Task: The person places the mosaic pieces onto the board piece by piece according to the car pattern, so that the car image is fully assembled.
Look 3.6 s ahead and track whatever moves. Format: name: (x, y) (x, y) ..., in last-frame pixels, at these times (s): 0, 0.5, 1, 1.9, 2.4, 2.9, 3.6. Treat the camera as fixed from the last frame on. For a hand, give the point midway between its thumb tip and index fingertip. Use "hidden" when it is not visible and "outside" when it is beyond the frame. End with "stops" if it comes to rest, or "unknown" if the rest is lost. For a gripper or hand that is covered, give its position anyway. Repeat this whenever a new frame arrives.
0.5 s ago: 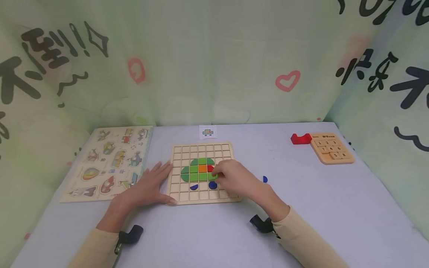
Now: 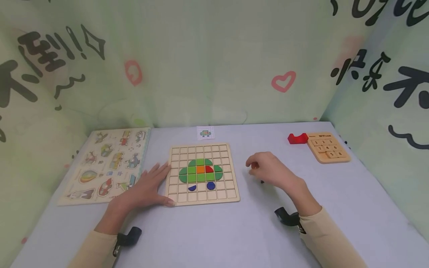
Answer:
blue semicircle mosaic piece: (263, 180) (263, 181) (258, 179) (240, 172) (208, 178) (190, 183) hidden
right hand: (253, 169) (267, 177) (264, 177) (248, 171) (216, 176) (198, 181) unknown

